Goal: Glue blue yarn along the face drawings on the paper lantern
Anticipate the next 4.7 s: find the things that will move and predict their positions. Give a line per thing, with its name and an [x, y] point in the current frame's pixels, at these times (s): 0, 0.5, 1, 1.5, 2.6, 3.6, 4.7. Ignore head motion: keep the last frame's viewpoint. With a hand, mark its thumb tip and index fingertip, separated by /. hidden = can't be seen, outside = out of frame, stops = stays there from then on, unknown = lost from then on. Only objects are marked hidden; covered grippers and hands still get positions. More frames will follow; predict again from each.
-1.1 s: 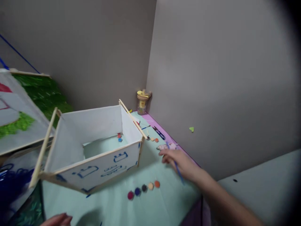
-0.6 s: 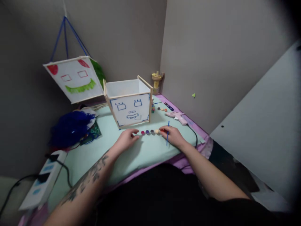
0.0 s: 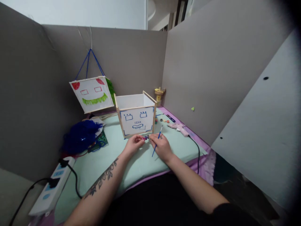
blue paintbrush: [157, 141] [154, 144] [154, 142] [150, 141] [148, 140] stops
strip of small paint pots: [147, 137] [146, 139] [147, 140] [143, 139] [140, 138] stops
right hand: [152, 140]/[148, 137] [149, 142]/[145, 139] [150, 141]/[145, 138] [145, 138]/[142, 138] [143, 137]/[140, 137] stops

